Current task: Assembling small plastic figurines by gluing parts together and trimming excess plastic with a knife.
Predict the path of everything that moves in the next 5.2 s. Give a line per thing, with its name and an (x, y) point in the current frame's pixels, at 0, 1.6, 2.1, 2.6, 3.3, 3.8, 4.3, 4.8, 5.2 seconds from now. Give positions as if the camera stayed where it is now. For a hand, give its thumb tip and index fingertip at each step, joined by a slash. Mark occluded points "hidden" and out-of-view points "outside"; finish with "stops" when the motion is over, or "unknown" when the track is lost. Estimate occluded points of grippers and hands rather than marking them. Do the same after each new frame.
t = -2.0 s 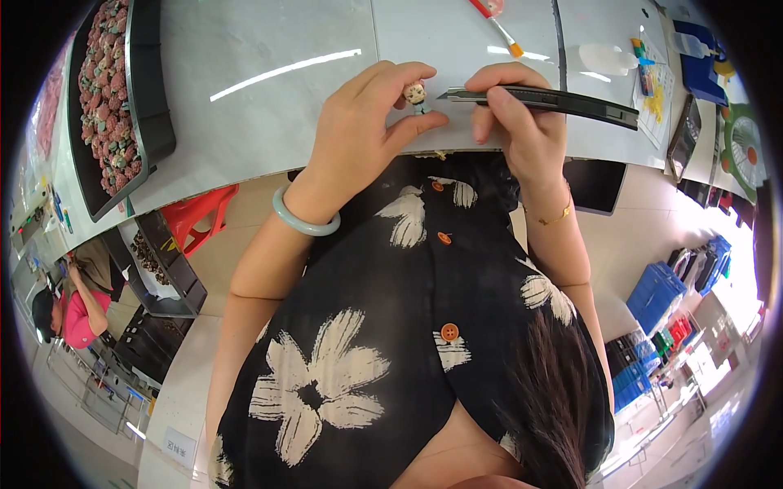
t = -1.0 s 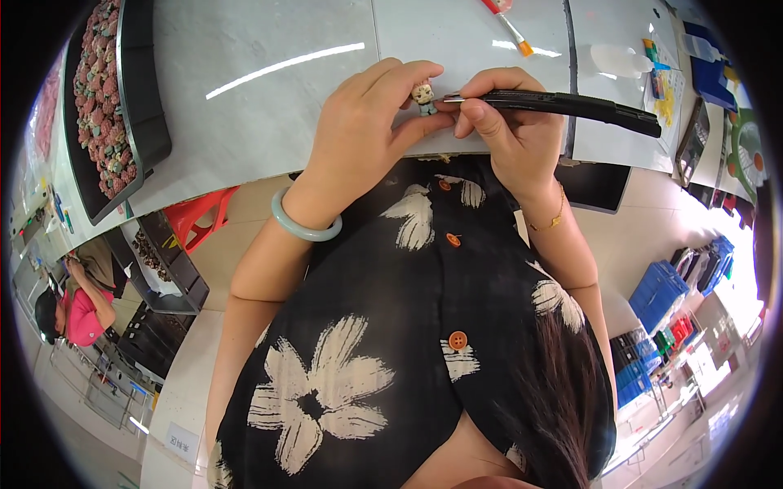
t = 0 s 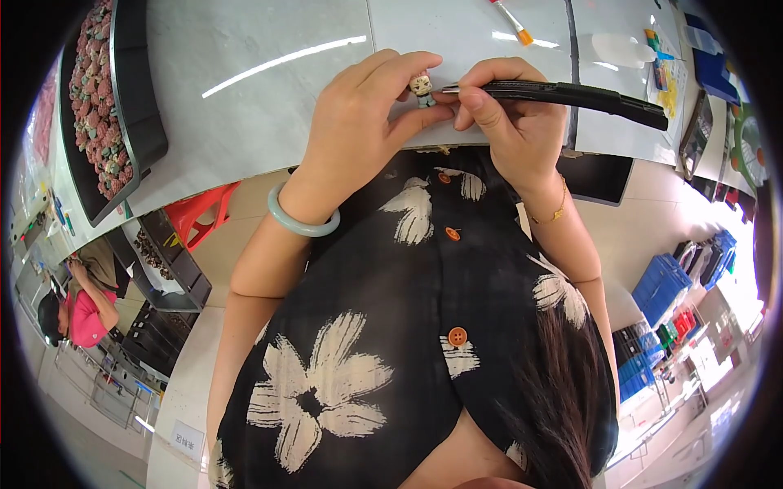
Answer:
small pink-haired figurine: (422, 88) (422, 95) (421, 92) (422, 101) (444, 248) (458, 217) stops
black utility knife: (560, 93) (554, 89) (554, 84) (464, 25) (447, 40) stops
glue bottle with blue nozzle: (620, 50) (620, 50) (620, 50) (620, 50) (630, 57) (573, 146) (573, 143) (597, 160) (600, 168)
left hand: (431, 109)/(438, 62) (432, 114)/(437, 72) (433, 112)/(436, 69) (466, 131)/(443, 80) (477, 283)/(475, 231) (487, 263)/(479, 203) (487, 249)/(481, 187) (486, 252)/(486, 197) (483, 253)/(483, 199)
right hand: (459, 88)/(462, 83) (452, 92)/(453, 87) (457, 89)/(454, 84) (491, 90)/(525, 95) (637, 85)/(649, 60) (582, 178)/(615, 160) (597, 168)/(616, 157) (621, 191)/(633, 191) (625, 198)/(632, 205)

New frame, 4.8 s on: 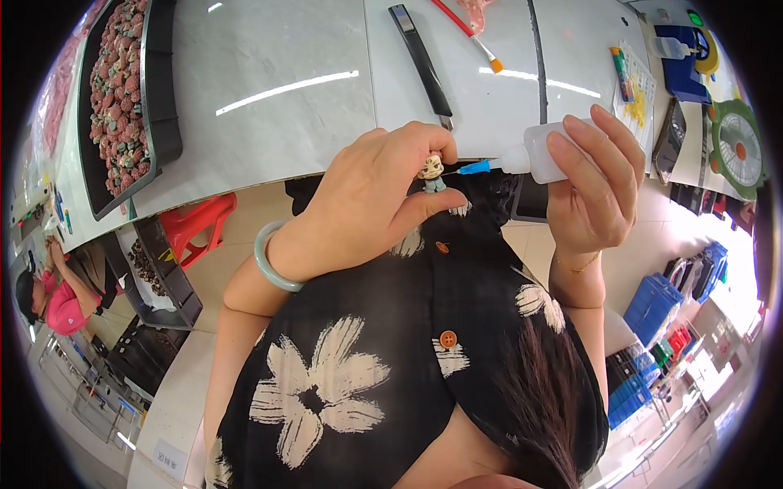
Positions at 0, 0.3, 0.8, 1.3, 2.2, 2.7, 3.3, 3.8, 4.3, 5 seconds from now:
small pink-haired figurine: (432, 171) (431, 173) (429, 163) (446, 160) (373, 172) (371, 126) (377, 130) (377, 125) stops
glue bottle with blue nozzle: (551, 153) (552, 158) (549, 146) (601, 69) stops
short multicolored pen: (621, 75) (621, 75) (621, 75) (621, 75) (651, 88) (637, 71) (634, 78) (638, 79) (642, 79) (649, 77)
left hand: (452, 204)/(445, 155) (451, 206)/(444, 158) (451, 201)/(444, 147) (469, 183)/(467, 145) (406, 191)/(394, 139) (396, 138)/(385, 107) (403, 142)/(388, 106) (408, 138)/(391, 104) (403, 138)/(387, 105) (402, 139)/(383, 107)
right hand: (551, 151)/(547, 137) (552, 153)/(546, 145) (547, 145)/(545, 130) (592, 72)/(606, 63) (722, 126)/(722, 114) (704, 87)/(678, 92) (701, 85)/(679, 89) unknown

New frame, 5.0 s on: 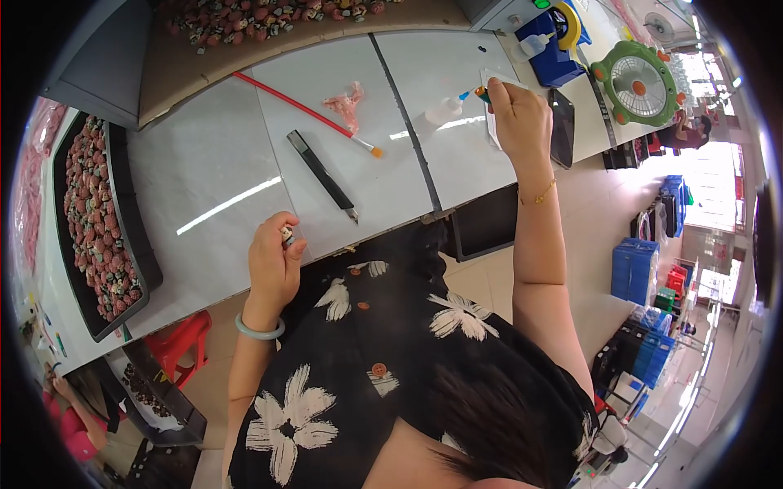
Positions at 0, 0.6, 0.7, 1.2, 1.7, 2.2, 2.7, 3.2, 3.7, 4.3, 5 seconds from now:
small pink-haired figurine: (288, 235) (288, 234) (287, 235) (261, 267) (255, 267) (295, 240) (281, 230) (274, 237) (275, 239) (280, 234) (280, 242)
short multicolored pen: (485, 95) (484, 96) (482, 97) (502, 97) (499, 108) stops
left hand: (304, 238)/(292, 221) (304, 238)/(293, 220) (302, 239)/(291, 221) (281, 268)/(268, 244) (227, 278)/(282, 253) (254, 226)/(310, 230) (310, 237)/(279, 208) (300, 246)/(271, 217) (303, 244)/(278, 226) (301, 239)/(280, 224) (298, 247)/(279, 232)
right hand: (492, 79)/(493, 104) (490, 83)/(484, 98) (487, 83)/(484, 102) (483, 106)/(492, 91) (421, 113)/(429, 100) (440, 109)/(442, 112) (440, 107)/(437, 105) (433, 108)/(431, 106) (425, 112)/(432, 104) (330, 181)/(341, 171) (329, 163)/(342, 157)

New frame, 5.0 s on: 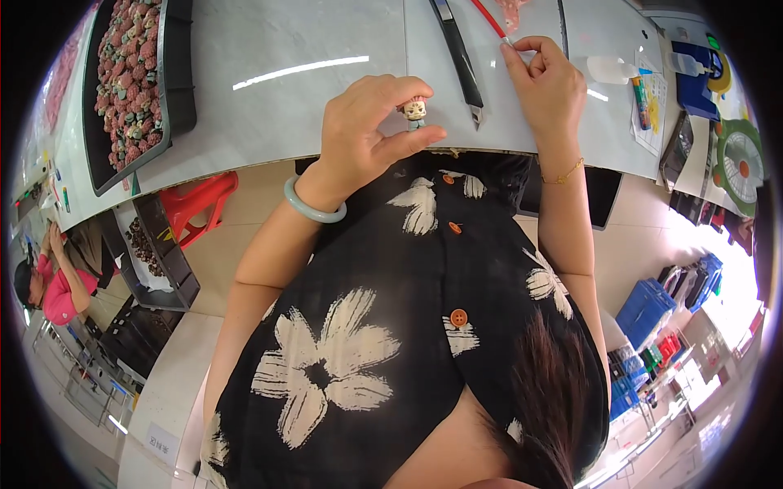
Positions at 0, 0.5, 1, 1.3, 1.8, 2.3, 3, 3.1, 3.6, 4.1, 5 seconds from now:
small pink-haired figurine: (415, 111) (416, 109) (424, 112) (424, 109) (426, 112) (439, 159) (345, 103) (364, 34) (478, 64) (478, 44) (482, 106)
left hand: (439, 131)/(423, 97) (438, 126)/(425, 92) (446, 145)/(429, 85) (446, 141)/(432, 80) (449, 127)/(441, 89) (459, 201)/(464, 130) (432, 239)/(379, 42) (444, 104)/outside (521, 114)/(502, 30) (491, 79)/(509, 39) (514, 149)/(502, 78)
right hand: (506, 51)/(521, 54) (508, 49)/(524, 54) (508, 47)/(524, 52) (506, 46)/(522, 49) (509, 48)/(525, 53) (507, 41)/(525, 44) (511, 34)/(529, 40) (512, 35)/(529, 40) (535, 40)/(549, 45) (533, 42)/(547, 48) (527, 43)/(541, 49)

